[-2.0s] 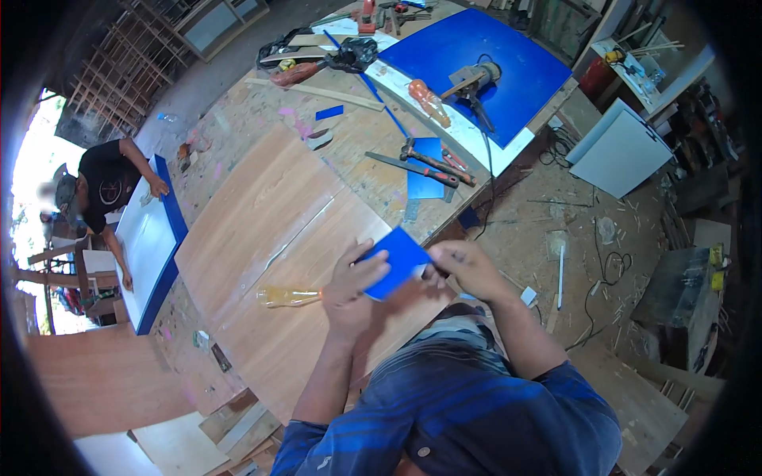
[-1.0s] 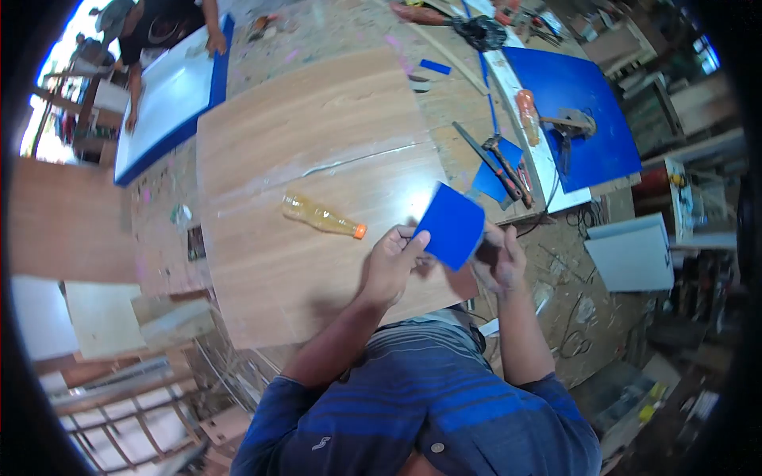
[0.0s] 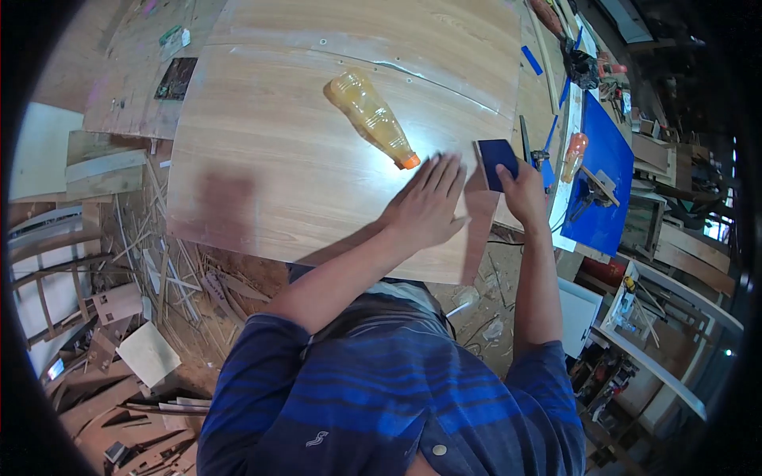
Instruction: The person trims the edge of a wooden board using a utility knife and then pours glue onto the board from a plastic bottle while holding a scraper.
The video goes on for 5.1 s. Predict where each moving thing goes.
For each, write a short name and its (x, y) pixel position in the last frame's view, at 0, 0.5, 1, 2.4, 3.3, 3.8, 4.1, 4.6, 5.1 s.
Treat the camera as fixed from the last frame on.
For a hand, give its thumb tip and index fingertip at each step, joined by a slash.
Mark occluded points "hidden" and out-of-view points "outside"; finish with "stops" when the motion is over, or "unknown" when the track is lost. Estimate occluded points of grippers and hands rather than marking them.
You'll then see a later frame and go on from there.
blue square plastic scraper: (498, 163) (514, 185) (491, 141) (450, 145) (449, 5) (198, 206) (277, 158) (426, 98) (468, 124)
plastic glue bottle with orange cap: (373, 118) (373, 118) (373, 118) (373, 118) (370, 119) (84, 191) (132, 83) (307, 63) (372, 50)
left hand: (467, 215)/(461, 168) (469, 315)/(472, 307) (254, 193)/(251, 182) (295, 165)/(253, 128) (381, 95)/(345, 72) (55, 209)/(53, 194) (104, 93)/(93, 94) (275, 59)/(276, 56) (340, 35)/(340, 37)
right hand: (503, 164)/(507, 164) (519, 193)/(523, 185) (488, 146)/(498, 144) (474, 162)/(474, 151) (445, 5)/(453, 10) (205, 198)/(207, 195) (269, 164)/(257, 159) (436, 93)/(454, 83) (492, 129)/(505, 113)

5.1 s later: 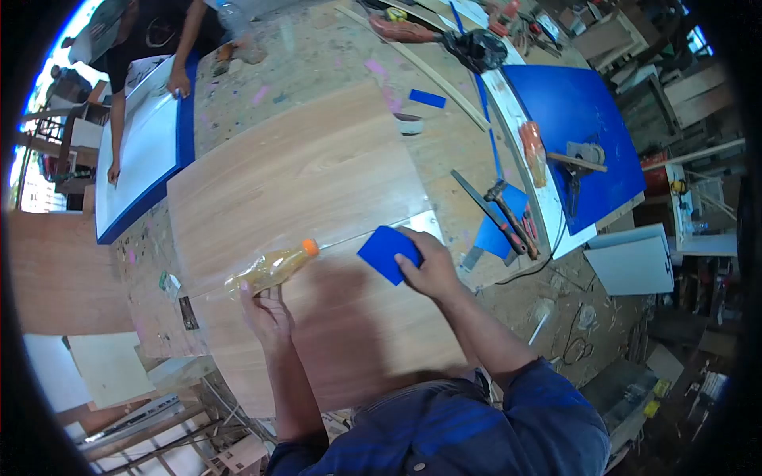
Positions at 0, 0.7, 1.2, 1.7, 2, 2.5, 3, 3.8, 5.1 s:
plastic glue bottle with orange cap: (273, 268) (334, 230) (332, 239) stops
red utility knife: (527, 224) (527, 224) (538, 213) (429, 275) (293, 358) (229, 385) (229, 386) (210, 356) (248, 367)
left hand: (243, 285)/(249, 272) (311, 248)/(306, 243) (319, 271)/(287, 271) (298, 329)/(280, 321) (270, 375)/(265, 359) (225, 398)/(229, 390) (228, 397)/(231, 391) (204, 366)/(209, 362) (204, 320)/(190, 296)
right hand: (400, 257)/(404, 229) (520, 235)/(525, 230) (538, 218)/(546, 211) (438, 290)/(435, 274) (290, 367)/(283, 343) (228, 400)/(227, 390) (233, 397)/(234, 390) (218, 362)/(218, 354) (239, 351)/(243, 348)

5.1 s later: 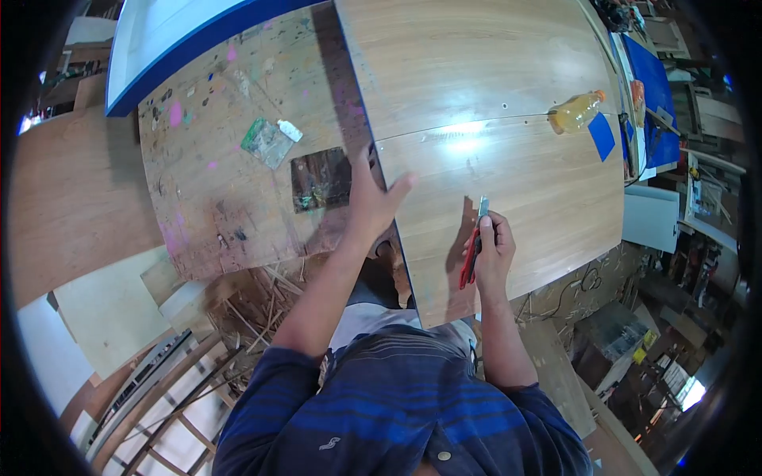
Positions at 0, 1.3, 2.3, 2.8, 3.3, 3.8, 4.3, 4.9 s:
red utility knife: (474, 244) (421, 211) hidden hidden hidden hidden (408, 172) (455, 162)
left hand: (413, 175)/(362, 141) (410, 242)/(387, 215) (407, 242)/(386, 216) (408, 241)/(387, 217) (407, 240)/(386, 217) (407, 241)/(388, 217) (408, 241)/(388, 217) (413, 245)/(386, 220)
right hand: (486, 217)/(479, 215) (427, 204)/(413, 197) (402, 175)/(402, 170) (399, 185)/(397, 177) (403, 177)/(397, 169) (402, 199)/(397, 189) (407, 168)/(395, 159) (417, 165)/(401, 156)

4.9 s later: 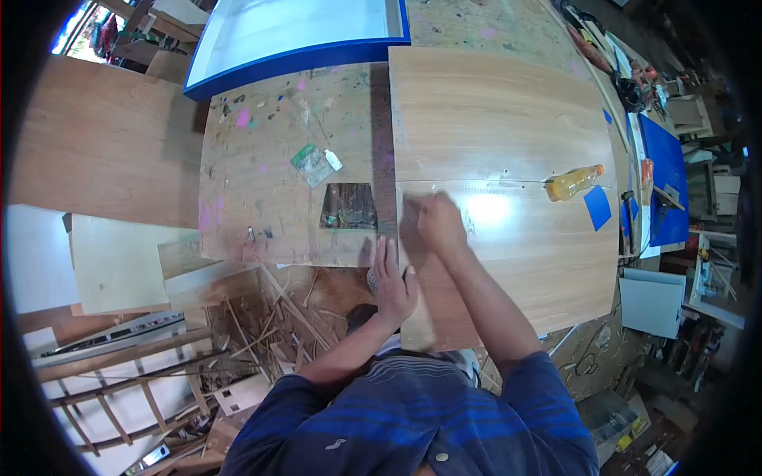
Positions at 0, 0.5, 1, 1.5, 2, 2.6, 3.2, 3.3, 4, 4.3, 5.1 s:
red utility knife: (455, 208) (486, 208) (421, 155) (425, 159) (418, 148) (422, 144) (417, 131) (418, 130) (409, 111) (408, 107) (412, 94)
left hand: (408, 267)/(391, 242) (373, 184)/(346, 171) (410, 196)/(389, 176) stops
right hand: (424, 205)/(414, 196) (475, 202)/(475, 176) (407, 142)/(405, 132) (408, 138)/(405, 133) (401, 122)/(400, 118) (406, 123)/(402, 121) (402, 109)/(399, 107) (401, 105)/(398, 103) (395, 93)/(392, 90) (393, 90)/(392, 86) (396, 80)/(394, 76)

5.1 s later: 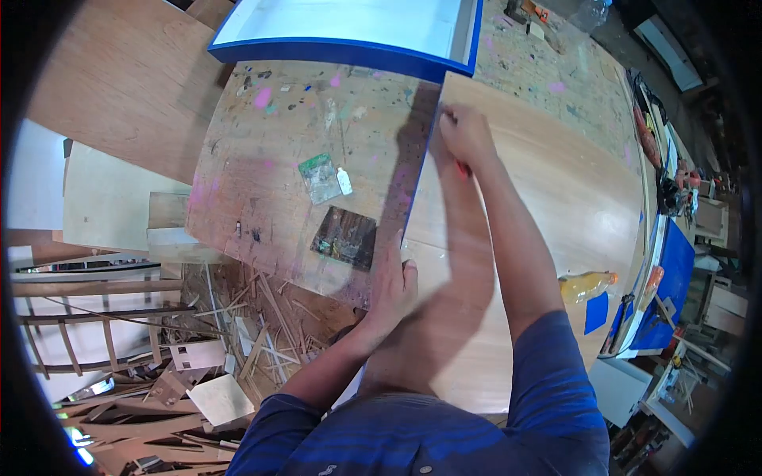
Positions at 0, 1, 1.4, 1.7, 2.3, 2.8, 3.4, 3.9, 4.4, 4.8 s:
red utility knife: (456, 142) (454, 127) (525, 206) (527, 198) (528, 196) (497, 261) (497, 226) (498, 211) (497, 208) (498, 200)
left hand: (409, 264)/(397, 231) (411, 264)/(398, 232) (467, 272)/(479, 231) (472, 115)/(449, 77) (439, 161)/(432, 138) (454, 189)/(435, 151) stops
right hand: (443, 120)/(442, 112) (447, 98)/(449, 86) (533, 181)/(544, 167) (534, 177)/(546, 165) (533, 175)/(546, 162) (490, 239)/(491, 221) (493, 199)/(491, 186) (496, 181)/(492, 173) (495, 176)/(491, 172) (499, 166)/(492, 165)

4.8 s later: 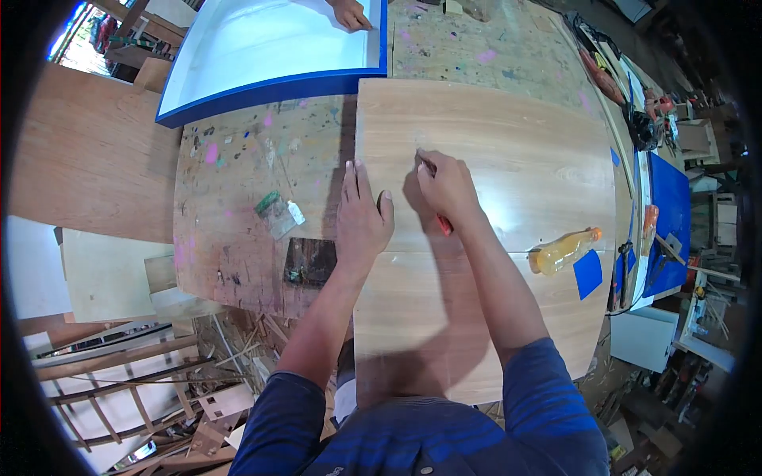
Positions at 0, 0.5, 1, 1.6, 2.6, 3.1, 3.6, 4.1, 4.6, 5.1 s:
red utility knife: (435, 192) (431, 165) (428, 168) (478, 178) (495, 190) (491, 188) (456, 338) (380, 339) (373, 308) (381, 320)
left hand: (385, 193)/(356, 161) (385, 194)/(356, 162) (385, 194)/(356, 162) (385, 194)/(357, 161) (403, 134)/(372, 96) (421, 372)/(430, 335) (369, 358)/(353, 333) (366, 395)/(353, 366) (366, 407)/(354, 378) (365, 408)/(352, 378)
right hand: (425, 158)/(420, 159) (422, 141)/(418, 141) (414, 142)/(410, 138) (473, 152)/(477, 137) (496, 165)/(507, 151) (488, 166)/(501, 150) (444, 324)/(444, 305) (364, 324)/(365, 308) (354, 298)/(357, 285) (362, 302)/(364, 286)

